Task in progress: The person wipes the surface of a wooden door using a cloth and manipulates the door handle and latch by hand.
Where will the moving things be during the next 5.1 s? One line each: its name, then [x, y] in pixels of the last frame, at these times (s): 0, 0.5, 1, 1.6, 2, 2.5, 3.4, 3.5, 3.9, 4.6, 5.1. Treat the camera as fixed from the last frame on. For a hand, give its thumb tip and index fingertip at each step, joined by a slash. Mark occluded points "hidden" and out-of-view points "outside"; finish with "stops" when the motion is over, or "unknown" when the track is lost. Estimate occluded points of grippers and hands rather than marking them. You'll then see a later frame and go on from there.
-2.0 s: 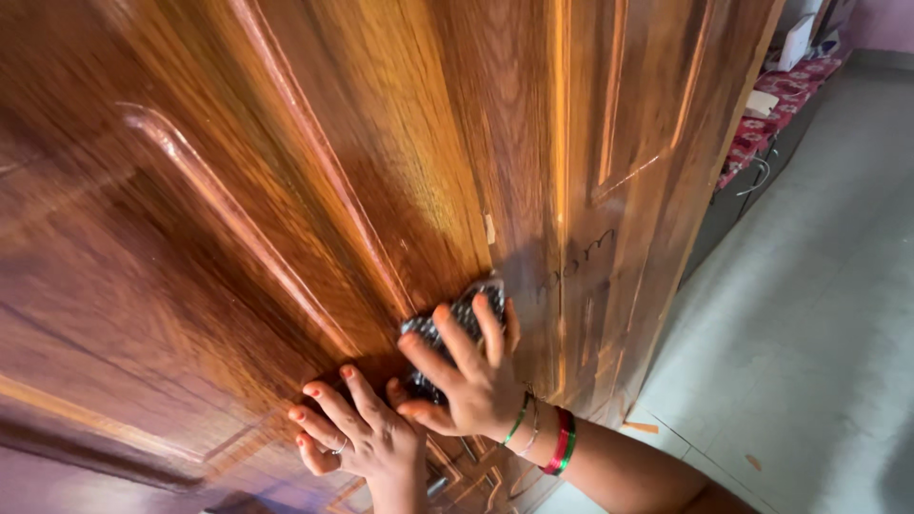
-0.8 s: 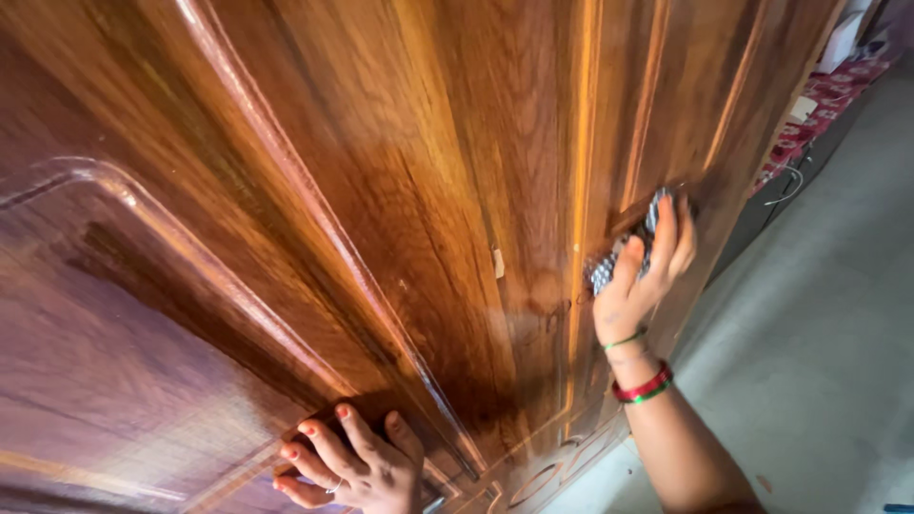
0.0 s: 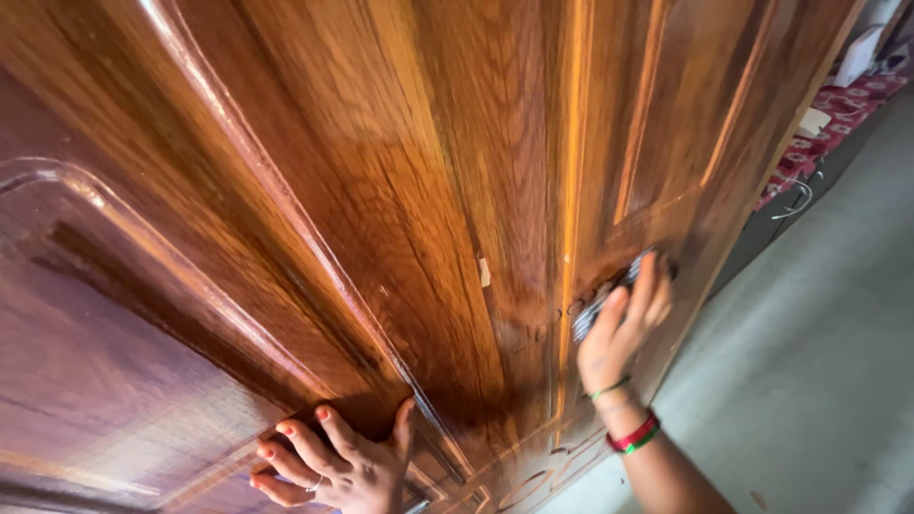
black polka-dot cloth: [617, 293] [596, 268] [688, 221] [575, 320] [458, 382] [331, 494] [489, 353] [513, 343] [543, 333] [570, 307] [659, 239]
left hand: [410, 399]/[317, 407] [406, 406]/[315, 413] [407, 402]/[318, 417] [400, 413]/[323, 417] [275, 504]/[236, 495] outside/[244, 501] [382, 422]/[341, 408] [386, 421]/[344, 408] [397, 433]/[354, 417] [397, 423]/[344, 414] [403, 424]/[351, 414]
right hand: [611, 297]/[645, 263] [576, 294]/[589, 250] [698, 215]/[732, 183] [553, 328]/[588, 286] [432, 405]/[452, 359] outside [473, 372]/[470, 339] [497, 356]/[499, 319] [528, 338]/[552, 297] [566, 315]/[600, 272] [658, 237]/[689, 203]

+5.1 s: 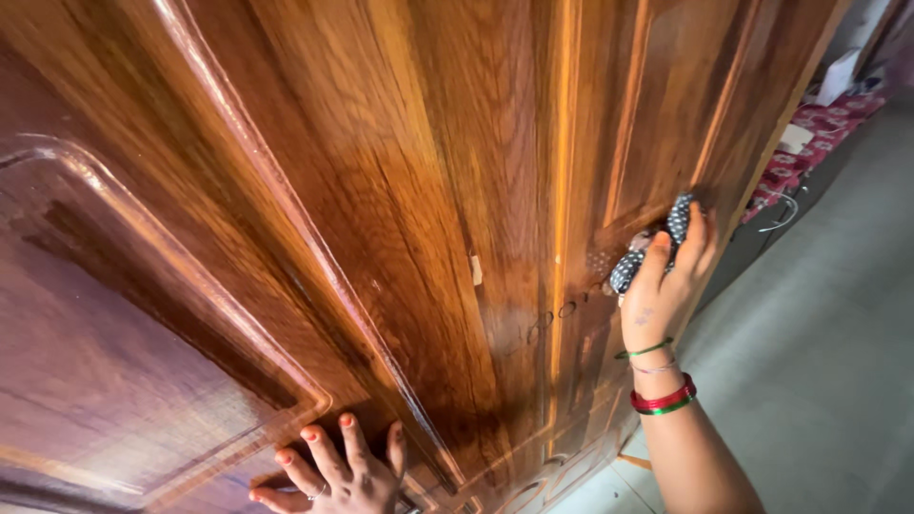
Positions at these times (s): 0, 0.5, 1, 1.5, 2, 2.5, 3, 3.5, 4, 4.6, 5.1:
black polka-dot cloth: [654, 246] [533, 327] [512, 361] [531, 335] [495, 344] [547, 290] [488, 327] [458, 400] [547, 321] [562, 295] [579, 302]
left hand: [395, 430]/[342, 418] [393, 431]/[337, 422] [391, 430]/[335, 421] [398, 430]/[347, 421] [407, 425]/[362, 417] [390, 430]/[363, 416] [388, 435]/[350, 431] [390, 433]/[354, 426] [384, 433]/[347, 428] stops
right hand: [653, 244]/[683, 210] [526, 338]/[535, 300] [498, 376]/[502, 341] [523, 345]/[537, 309] [489, 347]/[486, 316] [552, 277]/[551, 262] [459, 376]/[452, 348] [442, 412]/[421, 396] [546, 327]/[556, 293] [566, 305]/[592, 252] [579, 285]/[592, 260]

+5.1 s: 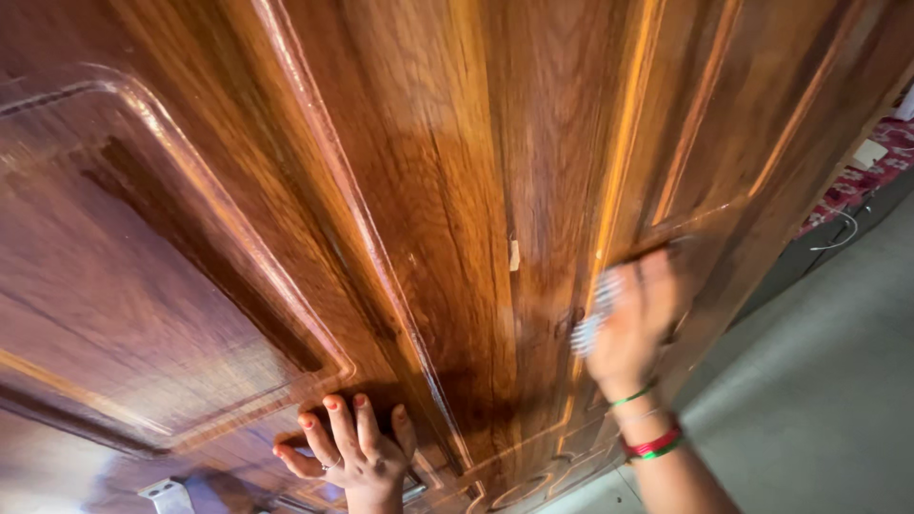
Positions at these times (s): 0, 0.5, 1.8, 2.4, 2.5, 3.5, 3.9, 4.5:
black polka-dot cloth: [611, 306] [463, 383] [760, 198] [580, 242] [659, 182] [698, 91] [353, 225] outside
right hand: [614, 287]/[633, 264] [444, 394]/[426, 385] [766, 199]/[806, 149] [570, 243]/[582, 209] [653, 192]/[684, 143] [674, 86]/[743, 13] [250, 257]/[157, 252] outside

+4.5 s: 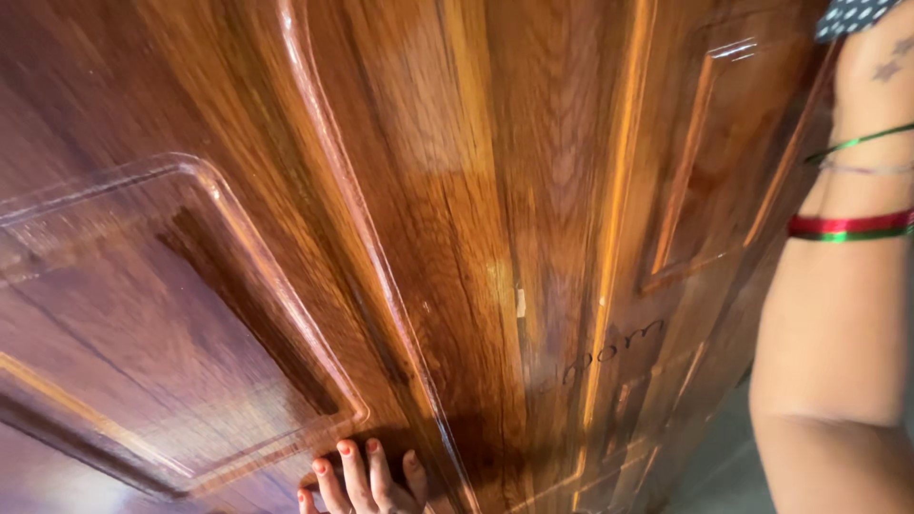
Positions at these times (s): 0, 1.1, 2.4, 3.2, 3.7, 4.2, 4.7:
black polka-dot cloth: [857, 17] [844, 89] [624, 343] [429, 419] [395, 435] [379, 436] [376, 442]
left hand: [409, 450]/[370, 439] [409, 453]/[377, 446] [404, 440]/[364, 429] [437, 454]/[405, 428] [417, 443]/[392, 420] [453, 447]/[419, 415] [431, 429]/[388, 415]
right hand: [797, 15]/outside [856, 40]/outside [626, 337]/[660, 303] [487, 439]/[484, 421] [478, 493]/[469, 474] [500, 460]/[452, 445] [560, 363]/[582, 317]

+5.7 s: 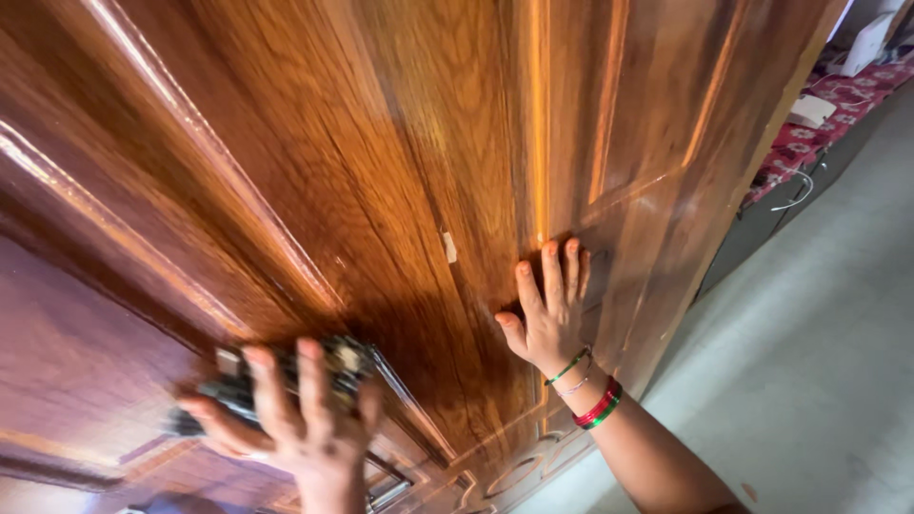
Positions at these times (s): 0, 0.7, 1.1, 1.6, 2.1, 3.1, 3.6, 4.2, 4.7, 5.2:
black polka-dot cloth: [278, 385] [406, 412] [162, 275] [256, 175] [467, 71] [334, 341] [396, 418] [300, 419] [405, 263] [446, 263]
left hand: [354, 370]/[296, 346] [457, 403]/[434, 382] [245, 262]/[139, 226] [369, 171]/[297, 106] [578, 7]/outside [404, 321]/[365, 301] [447, 414]/[427, 395] [361, 397]/[305, 395] [471, 263]/[440, 220] [495, 273]/[485, 228]
right hand: [502, 317]/[523, 260] [477, 339]/[512, 286] [482, 343]/[514, 291] [477, 339]/[508, 287] [475, 338]/[511, 288] [500, 351]/[514, 305] [524, 236]/[560, 162] [525, 241]/[557, 175] [527, 238]/[557, 177] [528, 231]/[556, 175]

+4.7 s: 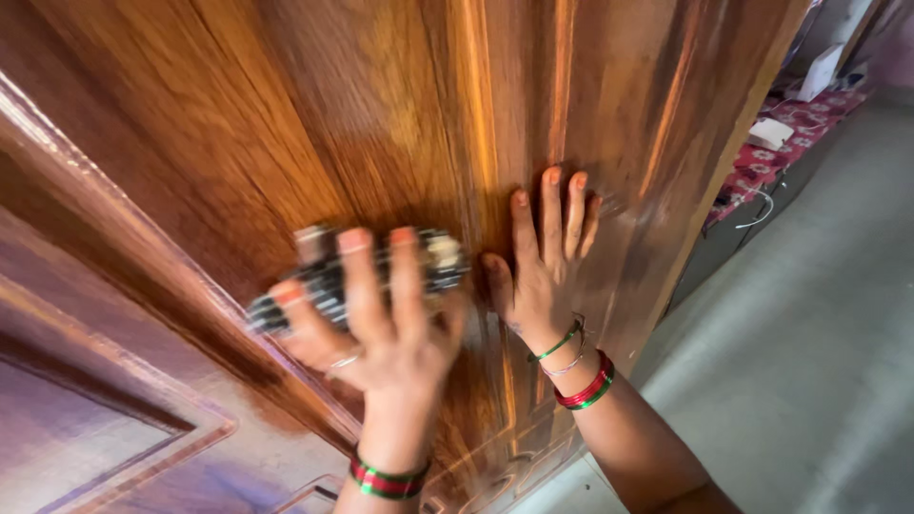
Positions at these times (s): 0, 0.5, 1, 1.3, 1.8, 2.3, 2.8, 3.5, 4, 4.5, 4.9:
black polka-dot cloth: [360, 280] [406, 278] [200, 452] [250, 474] [264, 300] [470, 243] [411, 345] [382, 362] [380, 367] [613, 231] [363, 405]
left hand: [432, 278]/[396, 234] [458, 287]/[446, 241] [267, 408]/[199, 421] [299, 444]/[240, 452] [363, 275]/[284, 240] [491, 237]/[504, 200] [480, 353]/[426, 314] [265, 445]/[202, 421] [285, 439]/[203, 441] stops
right hand: [491, 250]/[521, 188] [493, 243]/[521, 185] [497, 253]/[528, 187] [499, 249]/[529, 189] [504, 255]/[530, 202] [505, 258]/[528, 214] [508, 262]/[534, 213] [358, 414]/[341, 393] [339, 400]/[320, 387] [612, 222]/[650, 187] [320, 439]/[294, 427]

